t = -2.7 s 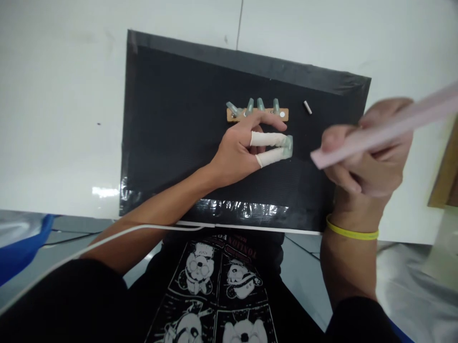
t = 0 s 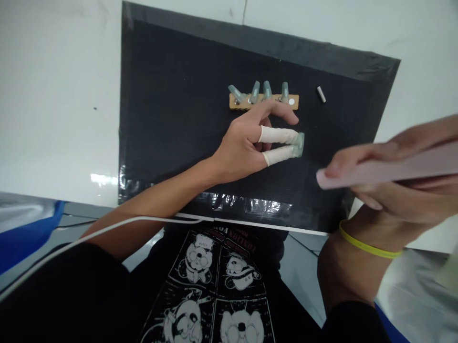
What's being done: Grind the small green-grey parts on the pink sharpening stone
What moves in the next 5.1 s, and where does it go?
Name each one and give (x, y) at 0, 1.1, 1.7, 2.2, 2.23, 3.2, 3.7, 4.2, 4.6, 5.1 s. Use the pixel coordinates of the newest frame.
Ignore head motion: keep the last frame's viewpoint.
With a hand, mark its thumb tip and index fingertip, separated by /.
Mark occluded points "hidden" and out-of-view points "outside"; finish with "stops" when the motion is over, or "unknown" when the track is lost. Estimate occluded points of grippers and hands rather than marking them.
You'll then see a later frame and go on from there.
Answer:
long pink sharpening stone: (397, 169) (388, 143) (396, 116) (394, 127) (398, 121) (425, 93) (407, 101) (427, 116) (433, 89) (422, 96)
left hand: (305, 156)/(294, 146) (301, 153)/(296, 142) stops
right hand: (362, 170)/(407, 117) (337, 153)/(387, 118) (346, 148)/(384, 114) (341, 160)/(374, 127) (348, 155)/(384, 123) (371, 125)/(396, 101) (339, 148)/(357, 118) (370, 158)/(398, 125) (380, 118)/(404, 96) (354, 139)/(378, 113)

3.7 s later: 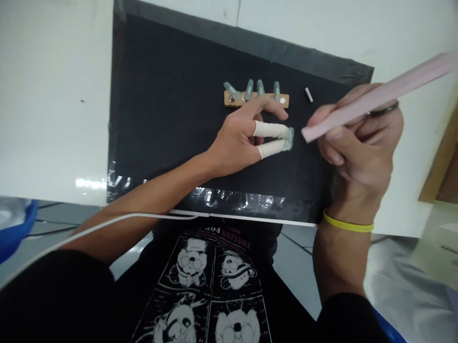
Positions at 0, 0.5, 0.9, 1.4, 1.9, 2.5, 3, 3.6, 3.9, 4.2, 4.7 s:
long pink sharpening stone: (378, 97) (393, 109) (397, 87) (389, 93) (370, 124) (373, 99) (376, 99) (373, 121) (381, 103) (382, 121) (397, 96)
right hand: (325, 140)/(339, 112) (351, 147)/(372, 117) (358, 111)/(376, 94) (338, 131)/(356, 107) (319, 154)/(336, 122) (329, 126)/(359, 103) (326, 133)/(352, 107) (324, 156)/(353, 122) (330, 123)/(360, 97) (327, 146)/(353, 113) (343, 135)/(370, 109)

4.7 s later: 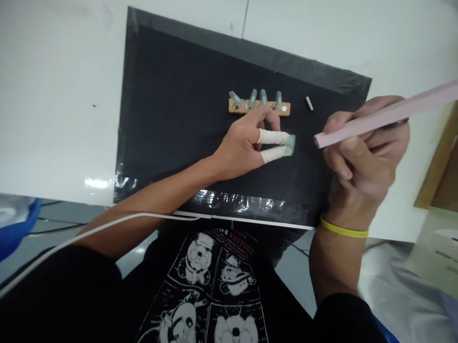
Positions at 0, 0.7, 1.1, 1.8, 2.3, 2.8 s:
long pink sharpening stone: (386, 116) (379, 115) (378, 113) (345, 120) (352, 121) (352, 179)
small green-grey nail-shaped part: (291, 145) (292, 145) (291, 145) (291, 147) (289, 145) (290, 154)
left hand: (293, 153)/(288, 146) (296, 156)/(286, 148) (293, 154)/(287, 148) (289, 154)/(289, 148) (287, 152)/(286, 147) (288, 162)/(287, 153)
right hand: (339, 147)/(363, 126) (339, 137)/(359, 117) (335, 137)/(351, 118) (311, 146)/(320, 122) (317, 145)/(326, 124) (320, 169)/(344, 166)

